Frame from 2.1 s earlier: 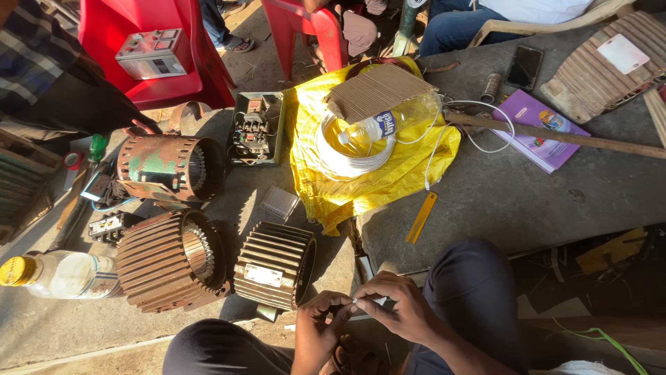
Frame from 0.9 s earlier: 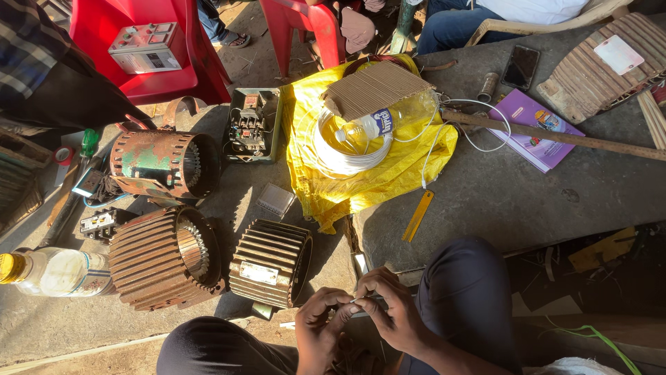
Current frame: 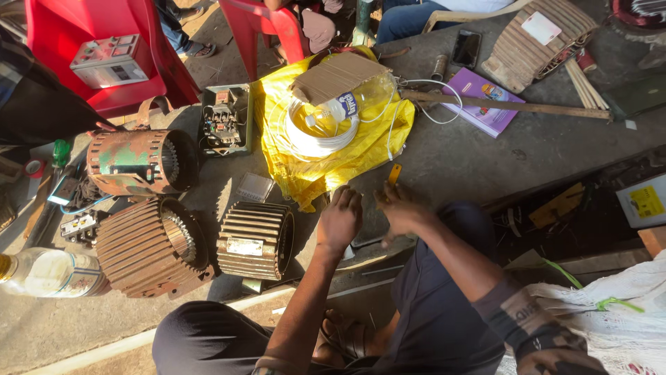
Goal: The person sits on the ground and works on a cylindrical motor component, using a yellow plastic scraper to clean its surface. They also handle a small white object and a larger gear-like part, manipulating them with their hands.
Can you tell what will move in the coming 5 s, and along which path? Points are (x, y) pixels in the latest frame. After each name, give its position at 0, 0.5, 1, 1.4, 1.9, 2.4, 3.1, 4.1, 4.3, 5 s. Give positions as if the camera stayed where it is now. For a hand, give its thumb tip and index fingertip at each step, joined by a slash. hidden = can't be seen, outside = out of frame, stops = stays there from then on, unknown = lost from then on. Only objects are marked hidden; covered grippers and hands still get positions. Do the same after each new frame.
yellow scraper blade: (393, 175) (398, 169) (403, 165) (409, 142) (391, 149) (391, 165) (389, 171) (384, 195) (381, 204) (379, 202)
small white insulation paper piece: (347, 233) (350, 209) (353, 190) (355, 188) (355, 187) (355, 188) (355, 191) (365, 200) stops
left hand: (358, 200)/(359, 193) (362, 211)/(364, 194) (364, 211)/(367, 196) (365, 207)/(367, 195) (375, 206)/(367, 188) (378, 217)/(367, 192) (381, 220)/(365, 195) (359, 184)/(355, 182) (363, 193)/(356, 186) (361, 190)/(356, 184)
right hand: (388, 245)/(377, 191) (391, 197)/(387, 185) (414, 170)/(421, 169) (421, 157)/(413, 158) (375, 176)/(375, 178) (376, 187)/(377, 185) (374, 194)/(377, 186) (372, 198)/(373, 194) stops

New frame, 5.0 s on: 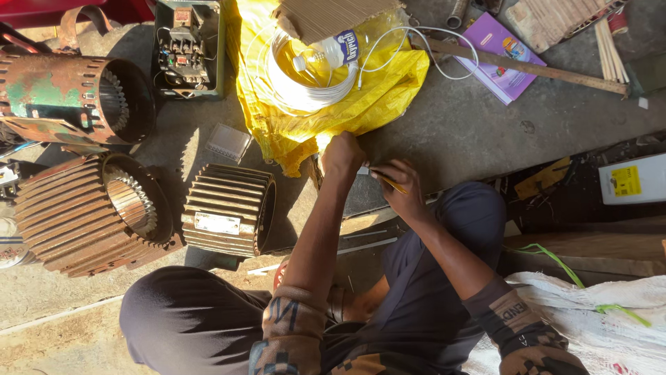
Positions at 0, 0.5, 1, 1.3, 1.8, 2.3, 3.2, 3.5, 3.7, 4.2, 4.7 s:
yellow scraper blade: (389, 181) (398, 178) (395, 142) (396, 140) (415, 139) (408, 139) (398, 145) (396, 146) (397, 145) (407, 152) (398, 144)
small white insulation paper piece: (363, 170) (364, 167) (363, 166) (363, 170) (359, 166) (356, 166) (351, 165) stops
left hand: (361, 159)/(355, 151) (362, 157)/(355, 148) (364, 160)/(357, 152) (362, 164)/(361, 159) (358, 157)/(353, 156) (357, 178)/(362, 174) (376, 189)/(364, 175) (374, 189)/(363, 179) stops
right hand: (375, 175)/(374, 169) (379, 177)/(378, 169) (373, 166)/(377, 155) (375, 163)/(377, 152) (385, 153)/(389, 150) (379, 157)/(381, 157) (371, 165)/(373, 161) (371, 167)/(378, 161) (373, 166)/(380, 162) (374, 165)/(378, 165) (371, 163)/(379, 158)

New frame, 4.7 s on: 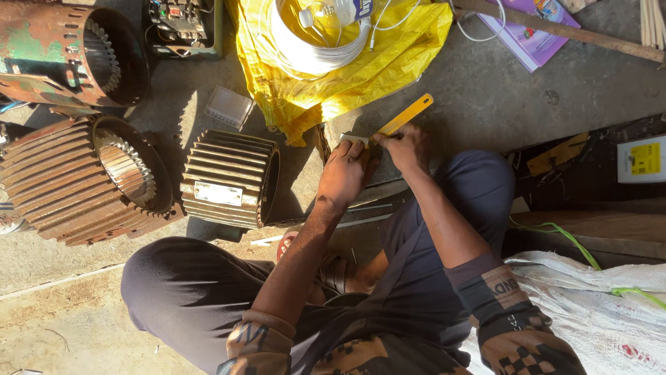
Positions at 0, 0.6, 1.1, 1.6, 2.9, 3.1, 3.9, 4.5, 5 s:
yellow scraper blade: (405, 116) (398, 138) (385, 151) (388, 161) (399, 163) (389, 161) (409, 115) (389, 134) (389, 134)
small white insulation paper piece: (354, 140) (364, 145) (364, 145) (365, 144) (363, 145) (363, 146) (350, 162) (337, 177) (325, 226)
left hand: (374, 165)/(368, 153) (357, 127)/(353, 120) (353, 120)/(355, 116) (356, 122)/(353, 118) (349, 114)/(351, 113) (351, 122)/(351, 118) (361, 137)/(365, 137) (335, 168)/(335, 168) (318, 229)/(317, 214)
right hand: (375, 135)/(384, 131) (373, 145)/(376, 138) (375, 149)/(374, 144) (372, 156)/(370, 152) (377, 151)/(375, 143) (377, 152)/(373, 142) (383, 137)/(382, 140) (344, 185)/(351, 166) (323, 244)/(327, 221)

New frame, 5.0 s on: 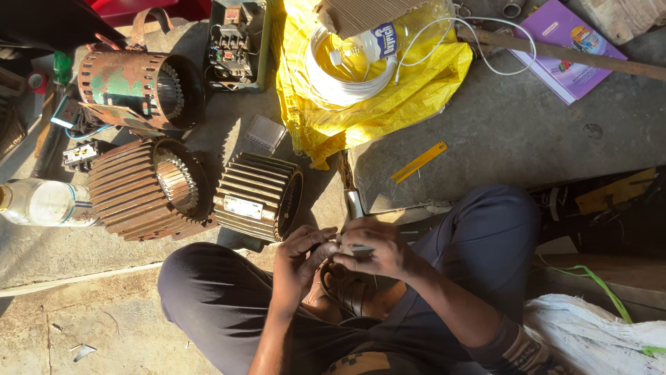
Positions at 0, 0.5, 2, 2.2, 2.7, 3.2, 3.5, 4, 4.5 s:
small white insulation paper piece: (341, 246) (322, 268) hidden hidden hidden hidden hidden hidden hidden
left hand: (335, 248)/(336, 233) (314, 278)/(313, 264) (271, 164)/(261, 159) (272, 164)/(266, 158) (268, 166)/(259, 166) (266, 166)/(259, 163) (210, 162)/(201, 150) (224, 167)/(231, 169) (213, 164)/(220, 173)
right hand: (338, 262)/(343, 241) (321, 291)/(319, 272) (304, 215)/(302, 209) (302, 215)/(295, 207) (311, 218)/(308, 213) (305, 213)/(305, 211) (304, 218)/(301, 208) (295, 220)/(298, 206) (288, 220)/(290, 208)

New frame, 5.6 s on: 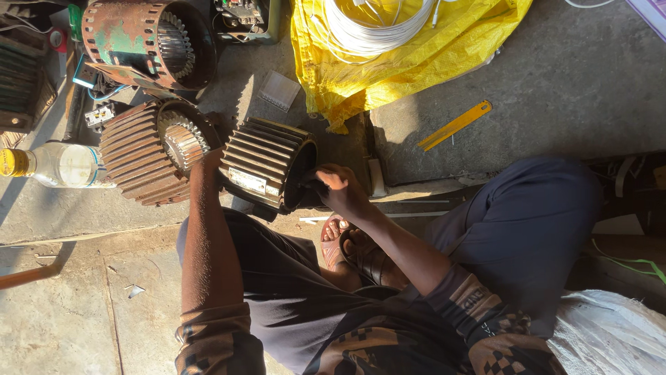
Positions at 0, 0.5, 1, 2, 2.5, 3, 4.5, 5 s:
left hand: (226, 145)/(236, 151) (223, 147)/(232, 154) (221, 137)/(229, 144) (222, 139)/(230, 146) (222, 139)/(229, 145) (223, 139)/(230, 144) (228, 151)/(236, 155) (235, 127)/(244, 130)

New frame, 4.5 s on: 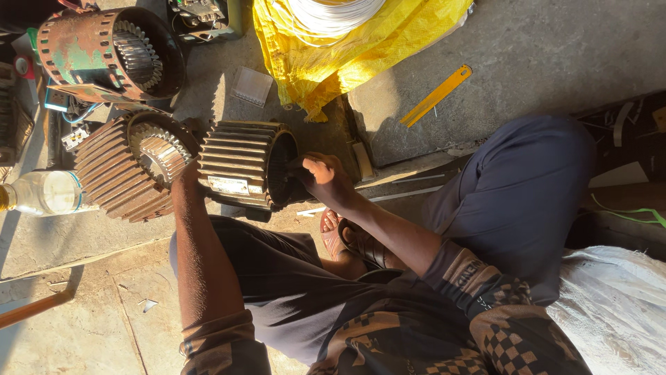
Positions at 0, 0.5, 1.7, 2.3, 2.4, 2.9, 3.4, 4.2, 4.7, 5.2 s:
small finned motor stator with nameplate: (247, 165) (245, 159) (232, 150) (235, 155) (239, 157) (264, 154) (258, 166) stops
folded white insulation paper: (362, 159) (362, 159) (362, 159) (362, 159) (362, 159) (362, 159) (356, 158) (350, 160) (383, 126) (345, 174)
left hand: (209, 159)/(218, 161) (209, 133)/(220, 134) (215, 141)/(213, 105) (223, 150)/(217, 113) (228, 155)/(221, 116) (280, 170)/(278, 134) (292, 193)/(278, 171) (360, 166)/(357, 161) (355, 174)/(364, 154) (350, 172)/(352, 161)
right hand: (295, 177)/(291, 167) (297, 172)/(297, 160) (319, 247)/(312, 235) (309, 247)/(310, 236) (317, 247)/(310, 234) (381, 183)/(373, 157) (387, 176)/(378, 165) (379, 164)/(382, 157) (398, 132)/(399, 122) (366, 176)/(368, 167)

